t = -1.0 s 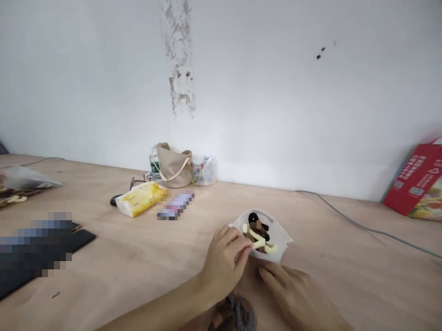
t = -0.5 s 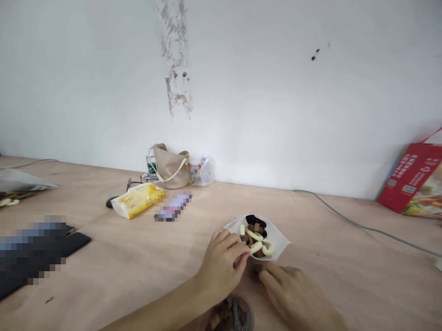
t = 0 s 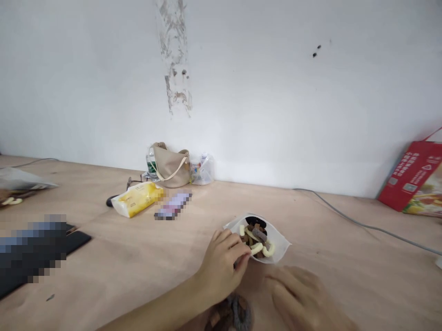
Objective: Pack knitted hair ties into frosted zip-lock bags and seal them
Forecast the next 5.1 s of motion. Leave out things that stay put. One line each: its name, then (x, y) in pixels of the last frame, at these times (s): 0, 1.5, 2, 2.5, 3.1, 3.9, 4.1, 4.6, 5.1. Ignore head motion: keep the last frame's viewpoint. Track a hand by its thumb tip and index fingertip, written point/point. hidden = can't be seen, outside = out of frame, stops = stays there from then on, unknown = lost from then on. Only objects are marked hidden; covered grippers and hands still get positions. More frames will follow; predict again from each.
frosted zip-lock bag: (258, 238) (257, 246) (257, 247) (257, 247) (260, 245) (256, 242) (255, 244) (266, 247) (272, 249)
black knitted hair tie: hidden hidden hidden (261, 277) (264, 248) (267, 241) (267, 244) (280, 250) (297, 239)
gray knitted hair tie: (240, 314) (240, 314) (220, 294) (222, 289) (236, 273) (254, 253) (249, 243) (259, 249) hidden
left hand: (245, 252)/(251, 260) (241, 253)/(244, 257) (217, 269)/(217, 279) (208, 279)/(214, 289) (252, 240)/(254, 247) (249, 264)/(253, 266) (246, 246)/(251, 245) (245, 239)/(246, 237) (238, 241)/(239, 249)
right hand: (272, 289)/(262, 289) (275, 273)/(260, 264) unknown

